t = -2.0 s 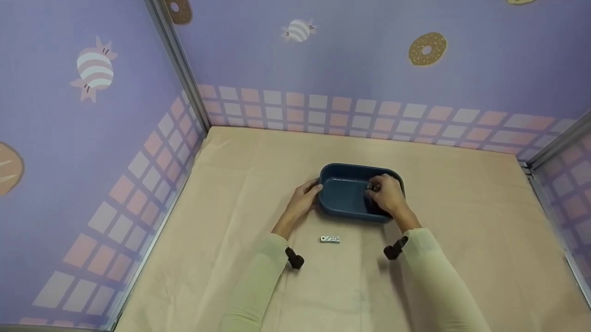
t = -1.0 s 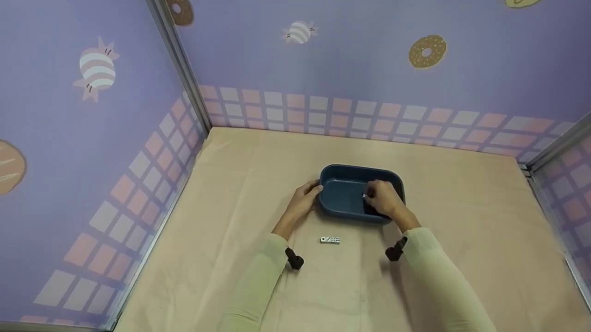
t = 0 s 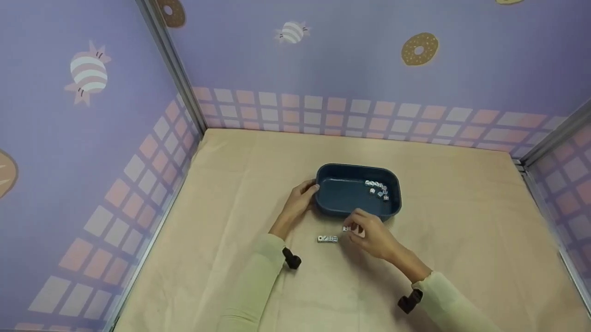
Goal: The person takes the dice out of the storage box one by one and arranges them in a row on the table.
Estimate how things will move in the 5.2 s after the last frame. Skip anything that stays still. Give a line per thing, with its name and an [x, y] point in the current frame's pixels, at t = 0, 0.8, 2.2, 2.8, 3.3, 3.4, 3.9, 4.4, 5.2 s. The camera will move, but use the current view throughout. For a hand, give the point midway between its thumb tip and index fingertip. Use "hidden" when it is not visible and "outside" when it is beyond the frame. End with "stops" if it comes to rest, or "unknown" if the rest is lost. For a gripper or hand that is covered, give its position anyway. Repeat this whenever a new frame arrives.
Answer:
small white die: [345, 229] [340, 240] stops
right hand: [342, 226] [335, 238] [337, 235] [365, 186] [363, 186] [364, 186] [364, 188] [365, 190] [363, 194]

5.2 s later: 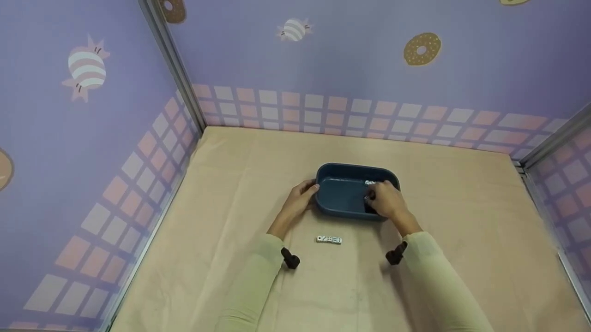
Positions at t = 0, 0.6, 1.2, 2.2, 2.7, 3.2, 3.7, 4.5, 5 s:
small white die: [367, 197] [368, 193] [352, 224] [343, 241] stops
right hand: [363, 194] [365, 189] [349, 221] [339, 238] [336, 238] [342, 232] [362, 183] [363, 175] [362, 178]

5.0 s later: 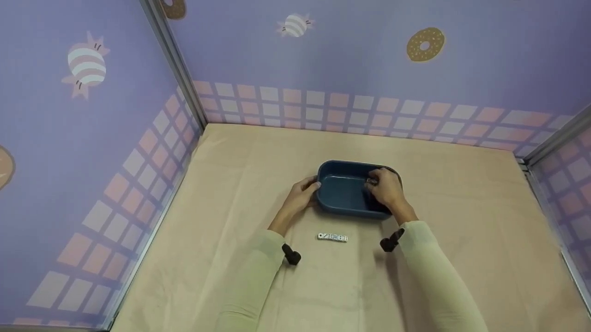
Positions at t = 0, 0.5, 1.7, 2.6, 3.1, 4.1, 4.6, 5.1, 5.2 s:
small white die: hidden [367, 186] [364, 184] [355, 238] [350, 240] stops
right hand: [364, 176] [362, 179] [360, 181] [351, 234] [345, 236] [340, 236] [340, 235] [341, 233] [345, 231]

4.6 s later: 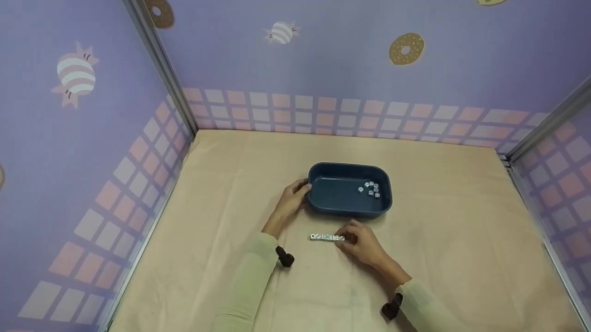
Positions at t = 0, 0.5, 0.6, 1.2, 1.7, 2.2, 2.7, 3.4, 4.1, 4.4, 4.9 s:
small white die: [360, 189] [360, 189] [360, 189] [360, 189] [360, 189] hidden hidden [357, 193] [349, 236] stops
right hand: [332, 235] [333, 233] [336, 231] [362, 187] [355, 183] [355, 188] [356, 190] [353, 190] [345, 233] [343, 236] [341, 237]

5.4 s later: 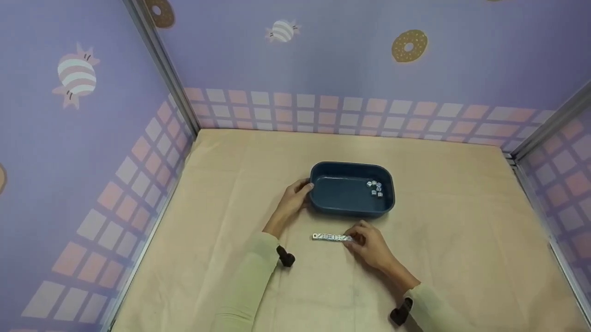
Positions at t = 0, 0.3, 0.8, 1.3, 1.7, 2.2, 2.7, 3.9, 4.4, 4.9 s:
small white die: [374, 192] [374, 192] [374, 192] hidden hidden hidden hidden hidden hidden [367, 203]
right hand: [341, 235] [341, 235] [347, 225] [366, 179] [365, 185] [364, 187] [366, 190] [369, 190] [363, 183] [362, 200]

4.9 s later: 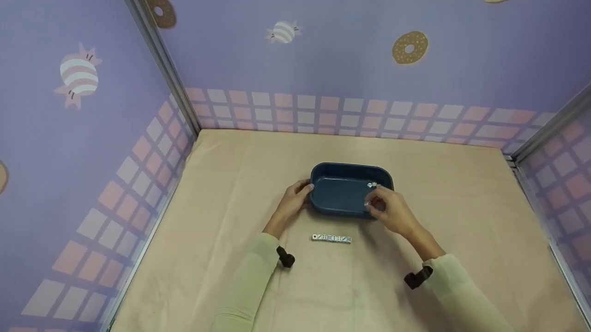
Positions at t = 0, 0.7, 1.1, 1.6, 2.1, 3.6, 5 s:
small white die: [367, 204] [355, 239] stops
right hand: [362, 201] [350, 235] [348, 237] [346, 236] [348, 237] [351, 223] [363, 180]

